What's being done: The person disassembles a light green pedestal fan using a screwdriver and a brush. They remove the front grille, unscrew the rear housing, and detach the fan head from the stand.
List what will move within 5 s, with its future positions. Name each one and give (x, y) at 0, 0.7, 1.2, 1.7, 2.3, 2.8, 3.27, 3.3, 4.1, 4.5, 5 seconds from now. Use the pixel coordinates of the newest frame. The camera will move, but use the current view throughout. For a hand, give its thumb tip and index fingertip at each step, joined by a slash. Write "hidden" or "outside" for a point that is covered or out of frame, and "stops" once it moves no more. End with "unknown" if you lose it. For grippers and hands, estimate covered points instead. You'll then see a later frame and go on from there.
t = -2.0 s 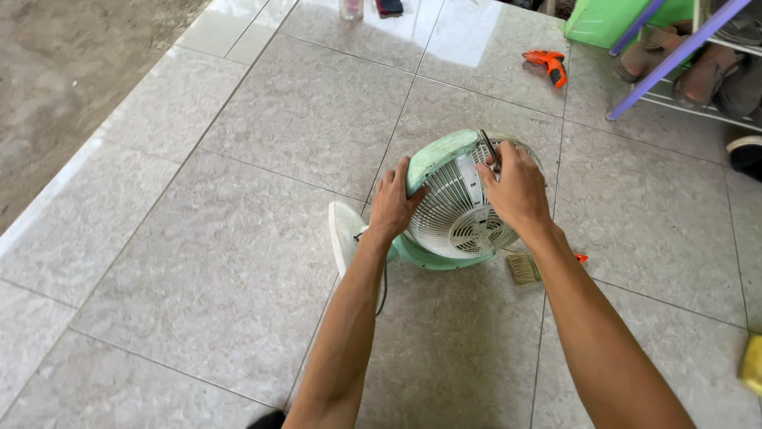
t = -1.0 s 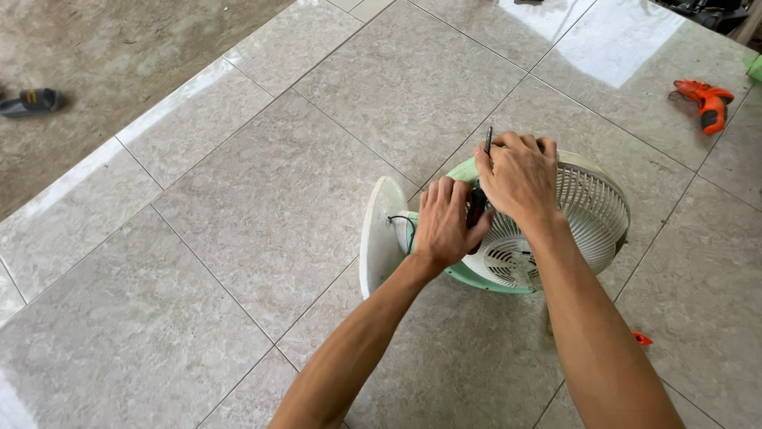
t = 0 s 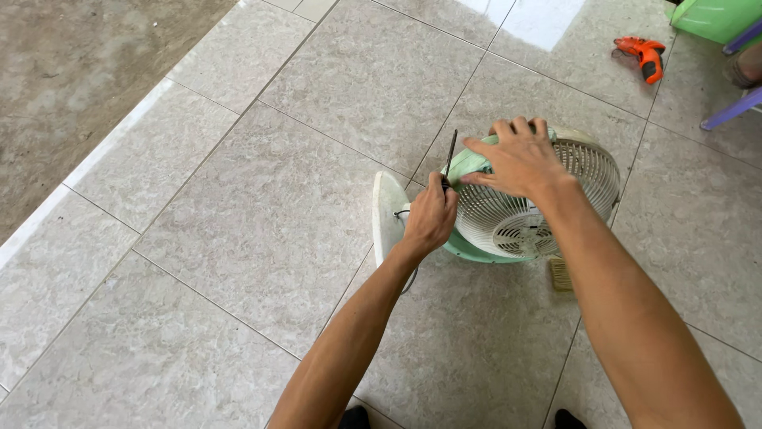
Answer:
light green and white fan: (494, 209) (511, 191) stops
screwdriver with dark red and black handle: (445, 181) (447, 203) (454, 220) (447, 219) (446, 220) (450, 219) (445, 206) (445, 207) (452, 212) (449, 206) (451, 212)
left hand: (452, 190)/(443, 186) (455, 204)/(446, 202) (461, 219)/(448, 213) (455, 223)/(443, 216) (456, 221)/(444, 217) (460, 221)/(447, 215) (458, 206)/(452, 216) (458, 206)/(452, 215) (461, 201)/(460, 210) (454, 213)/(446, 210) (457, 208)/(455, 220)
right hand: (462, 184)/(466, 146) (469, 175)/(471, 140) (468, 162)/(472, 131) (469, 164)/(477, 133) stops

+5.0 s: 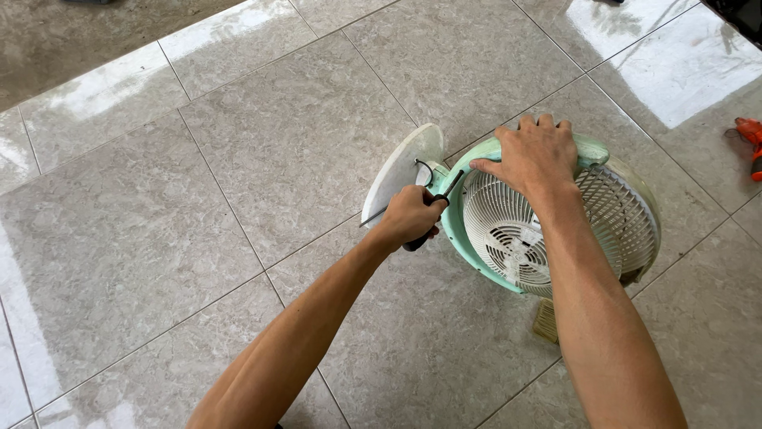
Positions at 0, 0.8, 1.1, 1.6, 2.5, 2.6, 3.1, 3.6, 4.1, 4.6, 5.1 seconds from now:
left hand: (443, 203)/(437, 215) (440, 206)/(428, 225) (440, 208)/(423, 205) (441, 208)/(422, 206) (439, 205)/(426, 225) (439, 208)/(425, 224) (441, 206)/(425, 217) (438, 207)/(427, 221) (440, 201)/(436, 218) (427, 213)/(421, 206) (433, 208)/(426, 212)

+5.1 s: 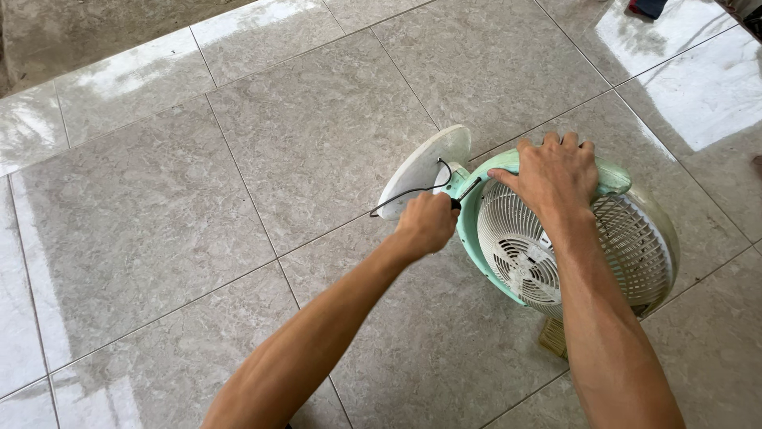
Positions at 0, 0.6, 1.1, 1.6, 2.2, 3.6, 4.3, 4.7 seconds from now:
light green and white fan: (519, 224) (522, 227) (519, 227) (517, 226) (516, 223) (520, 229) (518, 236) (520, 245)
left hand: (449, 213)/(441, 216) (457, 209)/(447, 231) (447, 217)/(437, 219) (448, 214)/(438, 221) (455, 203)/(444, 229) (455, 212)/(440, 231) (455, 209)/(446, 234) (443, 237)/(439, 223)
right hand: (489, 180)/(523, 159) (494, 182)/(529, 163) (490, 181)/(523, 159) (490, 181)/(522, 162) (491, 180)/(524, 158) (490, 182)/(529, 160) (488, 186)/(528, 164) (485, 198)/(526, 176)

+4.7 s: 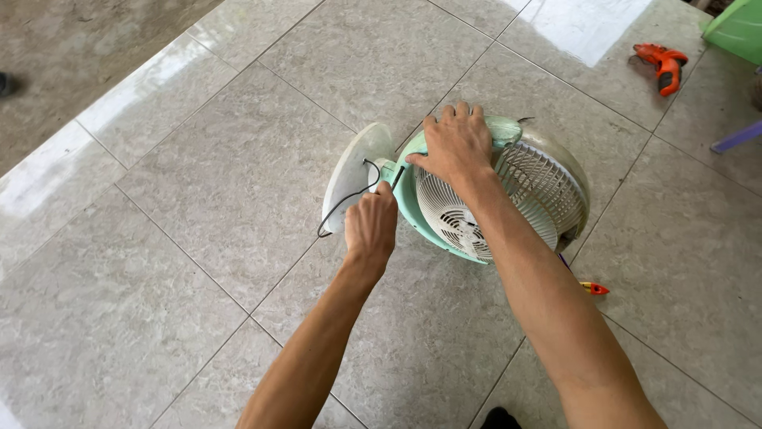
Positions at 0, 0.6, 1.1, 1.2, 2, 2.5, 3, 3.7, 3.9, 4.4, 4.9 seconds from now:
light green and white fan: (455, 195) (448, 198) (465, 185) (465, 181) (480, 171) (479, 176) (481, 170) (489, 179) (484, 180) (472, 181) (465, 176)
screwdriver with dark red and black handle: (387, 197) (379, 213) (372, 201) (376, 196) (423, 185) (425, 185) (451, 183) (473, 181) (460, 176) (450, 170) (444, 174)
left hand: (386, 216)/(378, 205) (384, 217)/(370, 222) (378, 206)/(362, 207) (383, 198)/(367, 198) (432, 189)/(415, 188) (434, 189)/(417, 187) (458, 196)/(440, 181) (426, 162)/(403, 134) (423, 166)/(402, 140) (423, 172)/(401, 144) (419, 172)/(398, 144)
right hand: (407, 166)/(436, 132) (405, 163)/(431, 128) (414, 146)/(442, 136) (420, 138)/(440, 132) (437, 136)/(434, 136) (443, 141)/(434, 130) (457, 181)/(448, 188) (475, 190)/(483, 180) (476, 175)/(463, 161) (458, 175)/(470, 169) (461, 174)/(462, 174)

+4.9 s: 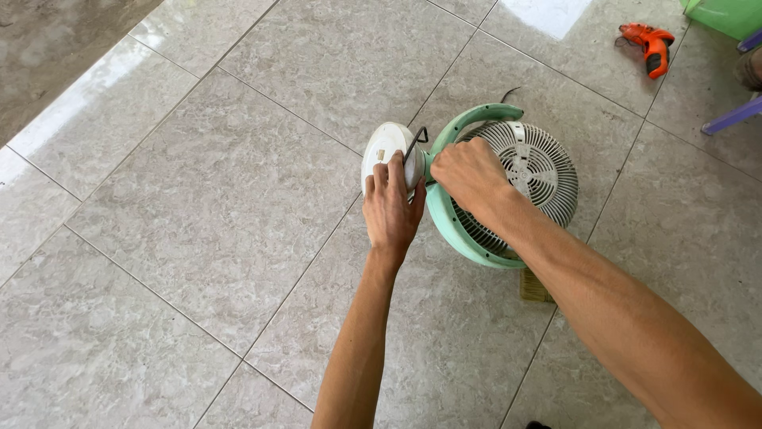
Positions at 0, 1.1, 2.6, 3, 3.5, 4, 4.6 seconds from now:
right hand: (465, 179)/(467, 179) (457, 178)/(449, 152) (455, 176)/(454, 172) (460, 184)/(461, 182) (445, 193)/(458, 176) (462, 182)/(462, 182) (451, 193)/(454, 169)

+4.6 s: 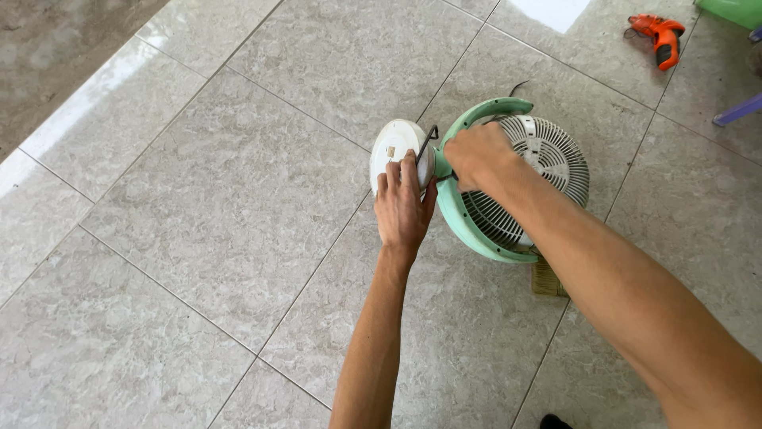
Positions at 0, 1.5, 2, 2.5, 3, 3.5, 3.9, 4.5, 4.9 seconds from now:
right hand: (464, 185)/(467, 161) (475, 170)/(476, 169) (478, 172)/(474, 164) (476, 175)/(483, 174) (469, 173)/(469, 172) (451, 184)/(470, 182) (478, 177)/(476, 173) (477, 175)/(473, 156) (469, 179)/(479, 168)

